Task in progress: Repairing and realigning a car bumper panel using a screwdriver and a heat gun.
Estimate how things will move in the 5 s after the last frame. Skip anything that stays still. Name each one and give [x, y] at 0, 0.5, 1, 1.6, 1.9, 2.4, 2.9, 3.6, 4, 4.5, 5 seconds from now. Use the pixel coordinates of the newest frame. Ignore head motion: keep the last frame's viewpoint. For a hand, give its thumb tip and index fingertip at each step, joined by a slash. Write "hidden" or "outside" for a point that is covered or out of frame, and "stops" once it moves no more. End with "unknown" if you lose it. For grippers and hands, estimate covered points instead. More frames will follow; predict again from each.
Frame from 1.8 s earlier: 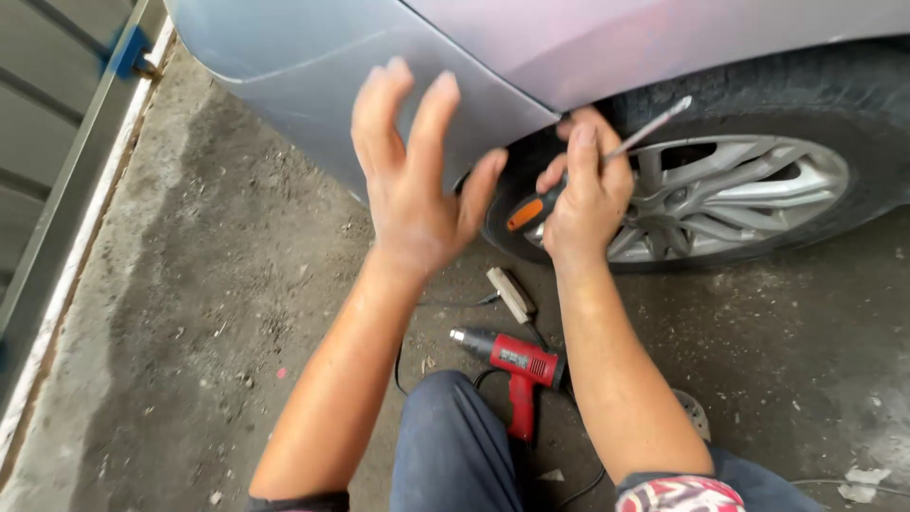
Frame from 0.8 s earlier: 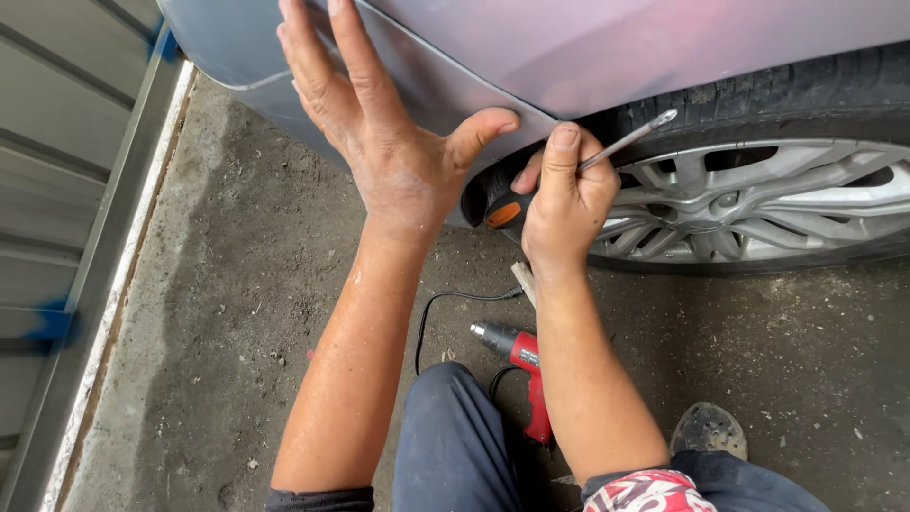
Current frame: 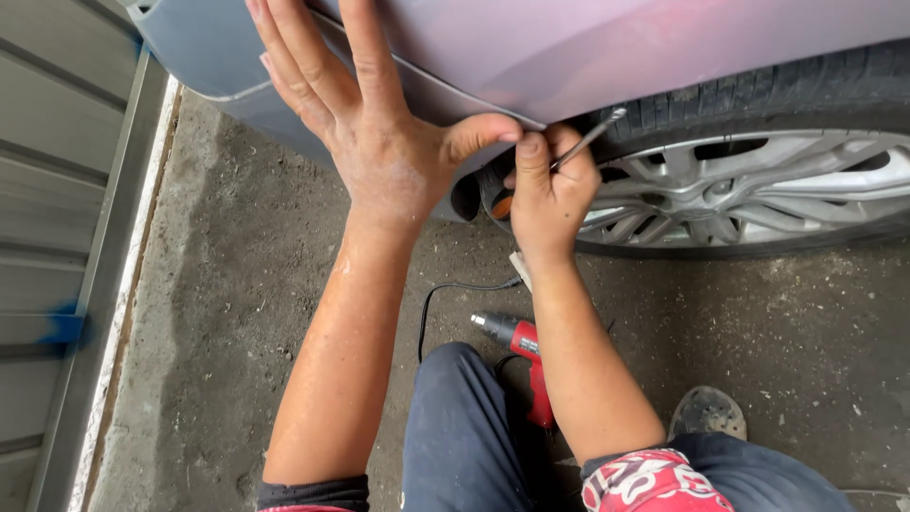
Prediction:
screwdriver with black and orange handle: [556, 162] [542, 159] [550, 162] [545, 153] [558, 171] [533, 156] [516, 166] [498, 233] [494, 236] [502, 241] [509, 253]
left hand: [498, 143]/outside [478, 97]/[338, 24] [450, 94]/[363, 40] [455, 98]/[357, 46] [456, 100]/[360, 51] [439, 98]/[357, 41] [486, 119]/[352, 65] [493, 122]/[377, 58] [488, 115]/[373, 52] [511, 297]/[511, 291] [500, 290]/[535, 305]
right hand: [531, 133]/[521, 138] [499, 134]/[515, 125] [508, 130]/[519, 131] [507, 121]/[508, 130] [519, 135]/[526, 136] [499, 127]/[501, 124] [500, 126]/[492, 135] [495, 205]/[478, 176] [495, 194]/[463, 180] [490, 177]/[461, 176] [538, 166]/[541, 135]

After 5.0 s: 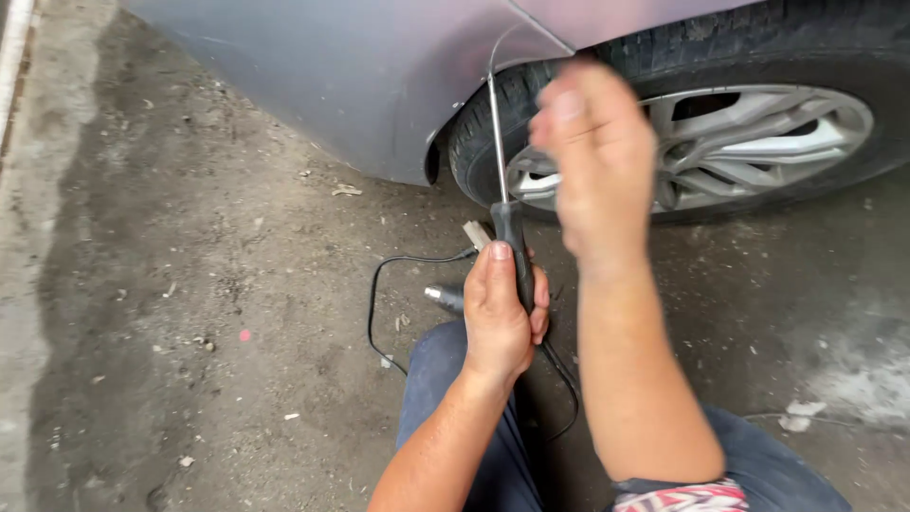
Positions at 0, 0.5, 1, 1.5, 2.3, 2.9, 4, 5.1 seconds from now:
screwdriver with black and orange handle: [505, 203] [493, 201] [528, 194] [509, 193] [505, 190] [513, 189] [523, 173] [508, 214]
left hand: [496, 242]/[531, 257] [473, 248]/[503, 235] [552, 228]/[541, 206] [526, 236]/[487, 210] [519, 218]/[480, 193] [526, 224]/[490, 197] [510, 204]/[530, 193] [523, 250]/[484, 220]
right hand: [561, 97]/[556, 68] [558, 48]/outside [539, 46]/[536, 7] [537, 60]/[531, 39] [521, 41]/[505, 14] [534, 63]/outside [531, 51]/[522, 1] [529, 53]/[522, 6]

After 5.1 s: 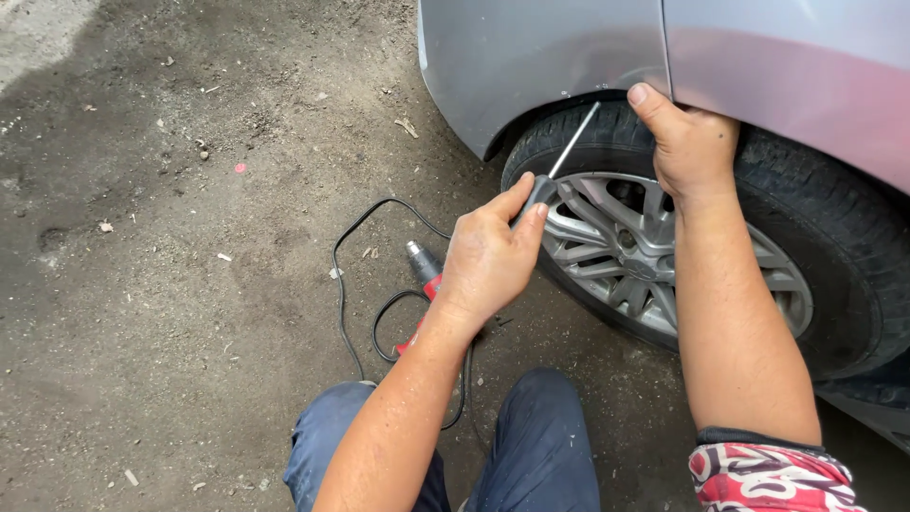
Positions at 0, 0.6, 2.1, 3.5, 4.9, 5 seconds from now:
screwdriver with black and orange handle: [549, 179] [555, 172] [562, 182] [514, 194] [433, 217] [447, 211]
red heat gun: [434, 287] [434, 287] [434, 287] [434, 287] [575, 322] [599, 331]
left hand: [541, 208]/[527, 175] [549, 198]/[535, 170] [556, 210]/[549, 185] [514, 231]/[504, 199] [425, 260]/[407, 214] [440, 254]/[423, 208]
right hand: [637, 96]/[655, 64] [639, 96]/[657, 58] [632, 109]/[652, 64] [644, 109]/[670, 54] [513, 379]/[535, 322] [535, 388]/[552, 327]

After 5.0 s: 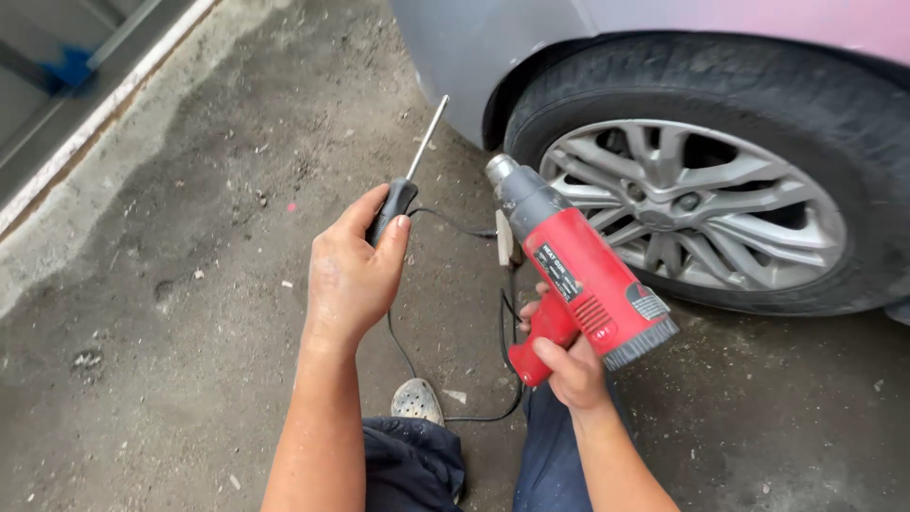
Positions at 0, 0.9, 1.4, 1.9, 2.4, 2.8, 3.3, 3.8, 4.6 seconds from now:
screwdriver with black and orange handle: [407, 181] [418, 216] [377, 389] [429, 468] [428, 337] [428, 271] [428, 215] [448, 128] [477, 120]
red heat gun: [574, 267] [451, 252] [450, 252] [468, 248] [472, 245] [543, 248] [508, 243] [563, 227] [590, 225]
left hand: [406, 217]/[388, 183] [424, 235]/[412, 234] [343, 493]/[354, 454] [404, 485]/[412, 467] [425, 291]/[425, 296] [438, 284]/[445, 285] [437, 219]/[418, 217] [422, 158]/[412, 142] [456, 156]/[445, 140]
right hand: [539, 340]/[552, 283] [548, 304]/[553, 277] [558, 307]/[562, 283] [552, 317]/[557, 291] [537, 305]/[545, 292] [570, 296]/[578, 281] [557, 299]/[569, 281] [584, 292]/[598, 258] [591, 298]/[610, 262]

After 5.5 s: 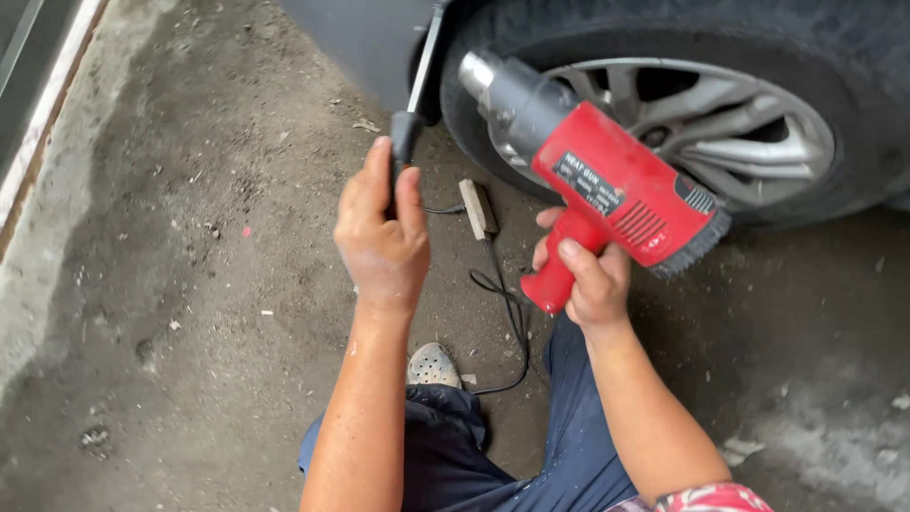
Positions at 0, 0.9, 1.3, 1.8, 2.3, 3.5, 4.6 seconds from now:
red heat gun: [597, 171] [585, 165] [627, 156] [591, 168] [633, 176] [640, 170] [549, 171]
right hand: [569, 244]/[566, 201] [565, 234]/[556, 196] [586, 226]/[579, 182] [560, 238]/[556, 196] [585, 242]/[580, 195] [587, 234]/[584, 188] [537, 242]/[533, 215]

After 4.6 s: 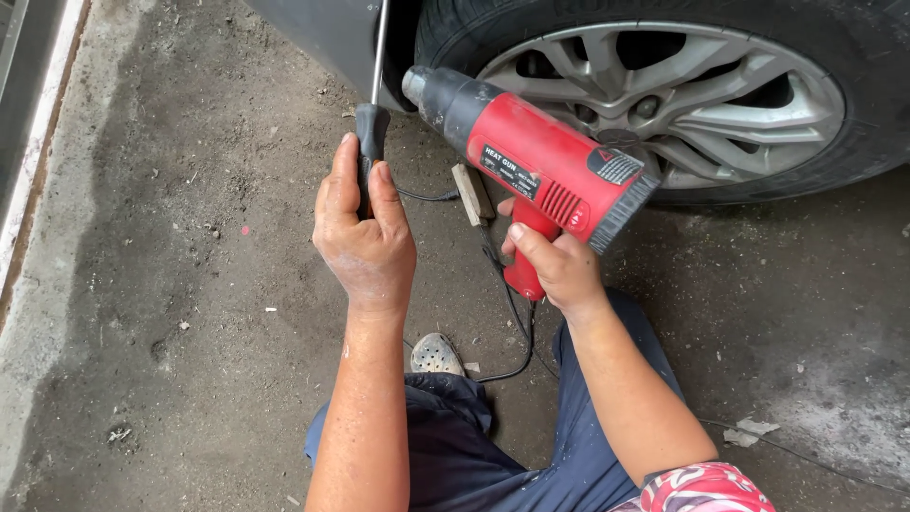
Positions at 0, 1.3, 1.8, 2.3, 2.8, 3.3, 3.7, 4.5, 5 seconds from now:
red heat gun: [529, 154] [524, 153] [638, 145] [597, 145] [565, 150] [541, 170] [476, 156] [493, 142] [478, 160]
right hand: [519, 229]/[516, 201] [518, 223]/[513, 197] [576, 219]/[577, 164] [553, 226]/[555, 174] [537, 221]/[540, 176] [526, 248]/[543, 189] [478, 239]/[480, 200] [484, 240]/[501, 189] [471, 245]/[484, 198]

